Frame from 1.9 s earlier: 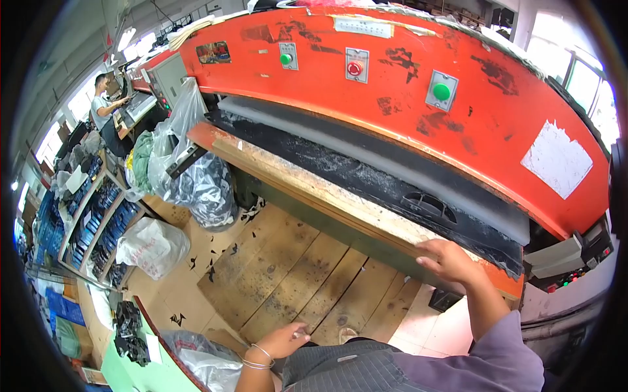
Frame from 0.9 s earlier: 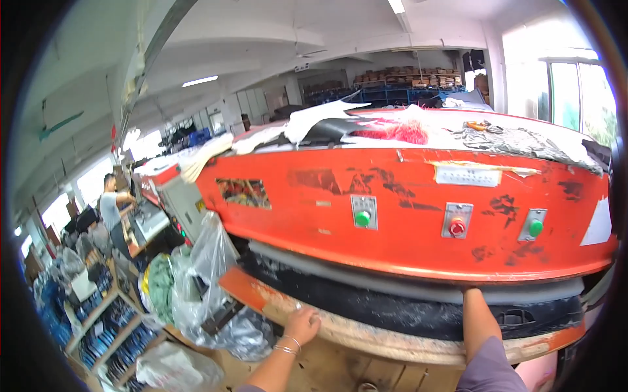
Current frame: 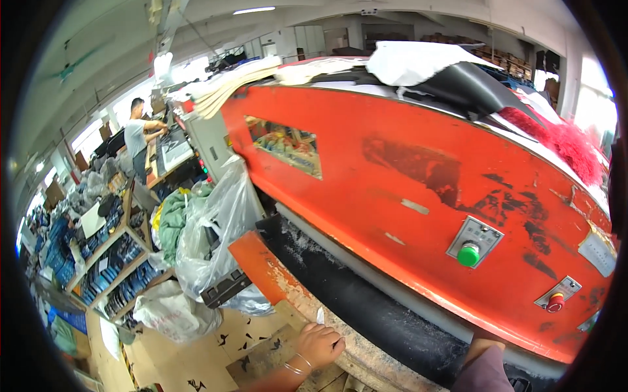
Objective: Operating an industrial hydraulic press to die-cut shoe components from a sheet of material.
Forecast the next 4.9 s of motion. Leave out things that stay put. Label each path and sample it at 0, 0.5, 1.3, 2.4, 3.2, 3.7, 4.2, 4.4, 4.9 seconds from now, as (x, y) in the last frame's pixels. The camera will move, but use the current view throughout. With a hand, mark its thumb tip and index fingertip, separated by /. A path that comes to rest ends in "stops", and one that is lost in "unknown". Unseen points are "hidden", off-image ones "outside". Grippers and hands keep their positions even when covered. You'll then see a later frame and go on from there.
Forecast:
black leather sheet with white backing: hidden (448, 298) (433, 329) (437, 355) (462, 359) (451, 352) (444, 346) (440, 343) (426, 357)
left hand: (344, 340)/(336, 343) (322, 366)/(314, 366) (338, 244)/(341, 244) (322, 276)/(309, 278) (311, 276)/(300, 262) (303, 274)/(289, 260) (329, 279)/(314, 271) (326, 280)/(312, 270) (323, 284)/(325, 276)
right hand: (486, 319)/(480, 321) (462, 306)/(452, 323) (446, 372)/(430, 384) outside (563, 339)/(560, 328) (560, 348)/(558, 350) (540, 353)/(552, 342) (525, 378)/(537, 368) outside

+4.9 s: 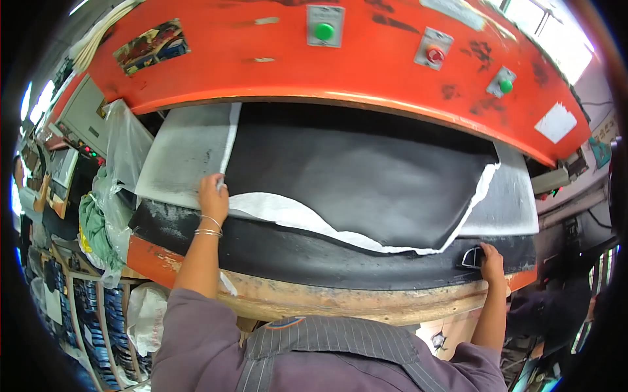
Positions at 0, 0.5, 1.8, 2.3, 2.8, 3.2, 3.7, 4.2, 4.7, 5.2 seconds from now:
black leather sheet with white backing: (353, 176) (355, 199) stops
half-moon metal cutting die: (474, 258) (292, 204) (235, 179) stops
left hand: (223, 184)/(220, 176) (232, 196)/(235, 183) (220, 201)/(216, 183) (336, 167)/(338, 160) (308, 201)/(298, 207) (300, 204)/(289, 210) (371, 108)/(355, 112) (249, 281)/(247, 282) (255, 281)/(253, 280) (246, 323)/(240, 324)
right hand: (481, 259)/(481, 245) (317, 203)/(321, 200) (252, 187)/(266, 154) (467, 105)/(472, 115) (483, 149)/(510, 142) (548, 130)/(559, 143) (534, 114)/(550, 116) (517, 124)/(534, 117) (293, 314)/(300, 290) (261, 330)/(277, 316)

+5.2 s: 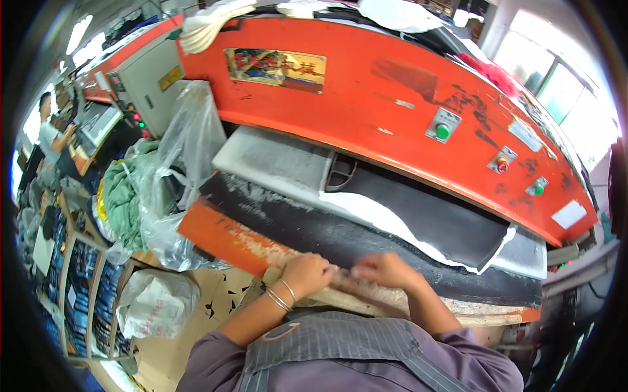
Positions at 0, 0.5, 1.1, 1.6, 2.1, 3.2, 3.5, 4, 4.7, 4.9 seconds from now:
half-moon metal cutting die: (341, 172) (358, 192) (361, 196) (367, 172) hidden (359, 187) (390, 190) (385, 196) hidden hidden
left hand: (332, 272)/(323, 273) (321, 251)/(323, 233) (334, 221)/(338, 207) (373, 177)/(372, 165) (454, 160)/(444, 165) (340, 231)/(339, 217) (347, 230)/(348, 218) (357, 219)/(361, 215) (453, 133)/(444, 135) (434, 170)/(422, 173)
right hand: (356, 274)/(361, 268) (351, 191)/(366, 186) (345, 234)/(366, 206) (453, 191)/(471, 180) (541, 188)/(548, 193) (344, 197)/(366, 183) (377, 203)/(394, 192) (369, 230)/(387, 205) (538, 175)/(548, 186) (515, 190)/(531, 191)

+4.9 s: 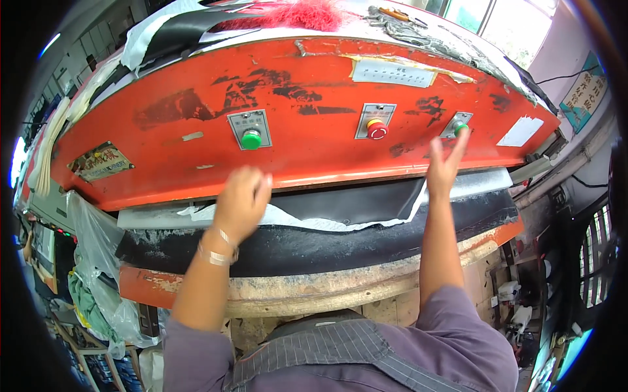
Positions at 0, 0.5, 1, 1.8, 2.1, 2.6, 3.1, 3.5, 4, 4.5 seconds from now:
half-moon metal cutting die: hidden hidden (245, 217) (275, 222) (275, 217) (270, 199) (270, 199) (270, 199) (272, 222) (300, 232)
left hand: (270, 184)/(257, 194) (278, 296)/(275, 300) (251, 288)/(248, 283) (259, 246)/(260, 235) (260, 240)/(260, 228) (271, 132)/(264, 137) (287, 291)/(281, 295) (284, 307)/(281, 309) (272, 279)/(267, 266) (285, 256)/(286, 246)
right hand: (430, 142)/(460, 130) (290, 304)/(291, 297) (252, 262)/(270, 235) (276, 262)/(287, 226) (273, 254)/(282, 220) (461, 95)/(483, 100) (311, 309)/(306, 281) (306, 317)/(302, 306) (265, 240)/(284, 219) (298, 263)/(314, 230)

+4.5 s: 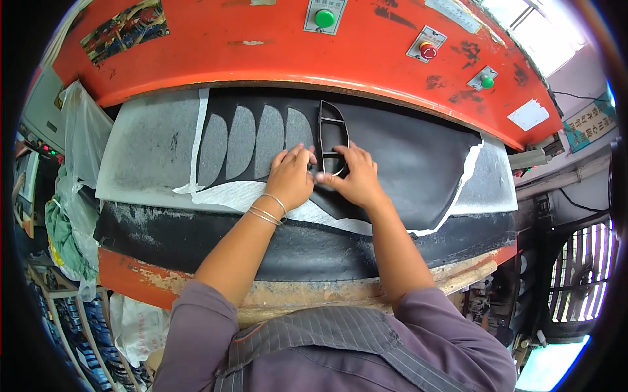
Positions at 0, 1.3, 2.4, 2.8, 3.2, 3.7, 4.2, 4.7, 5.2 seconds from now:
half-moon metal cutting die: (333, 139) hidden (334, 137) (315, 246) (370, 148) (362, 142) (360, 143) hidden hidden
stack of cut leather pieces: hidden hidden hidden (297, 229) (303, 230) (345, 249) (327, 207) (334, 87) (334, 283)
left hand: (304, 172)/(308, 160) (316, 160)/(303, 169) (300, 229)/(304, 225) (296, 209)/(306, 198) (319, 215)/(315, 197) (362, 250)/(364, 237) (340, 194)/(336, 191) (350, 97)/(332, 82) (356, 291)/(339, 273)
right hand: (319, 180)/(339, 149) (380, 158)/(386, 138) (324, 149)/(343, 133) (303, 278)/(295, 247) (354, 160)/(367, 153) (346, 187)/(365, 152) (379, 155)/(399, 121) (486, 95)/(502, 97) (385, 293)/(385, 270)

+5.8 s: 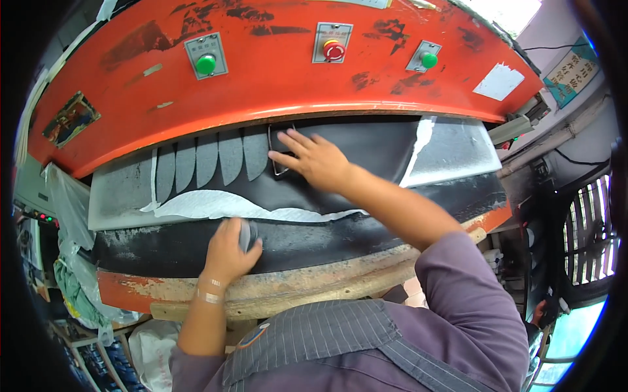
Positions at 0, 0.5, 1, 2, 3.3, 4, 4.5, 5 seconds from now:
black leather sheet with white backing: (294, 176) (294, 176) (294, 176) (295, 158) (288, 160) stops
half-moon metal cutting die: (282, 149) (305, 171) (294, 201) (294, 201) (295, 169) (291, 173) (287, 172) (283, 193)
stack of cut leather pieces: (245, 236) (239, 224) (229, 206) (230, 175) (237, 194) (235, 203) (231, 201) (179, 203)
left hand: (258, 247)/(245, 234) (248, 227)/(243, 206) (240, 210)/(231, 194) (236, 178)/(224, 175) (251, 195)/(251, 179) (245, 209)/(248, 191) (248, 199)/(246, 187) (193, 182)/(183, 184)
right hand: (296, 171)/(274, 161) (319, 190)/(298, 151) (360, 148)/(384, 126) (406, 124)/(415, 125) (319, 190)/(323, 151) (318, 192)/(321, 154) (313, 190)/(316, 153) (466, 112)/(484, 103)

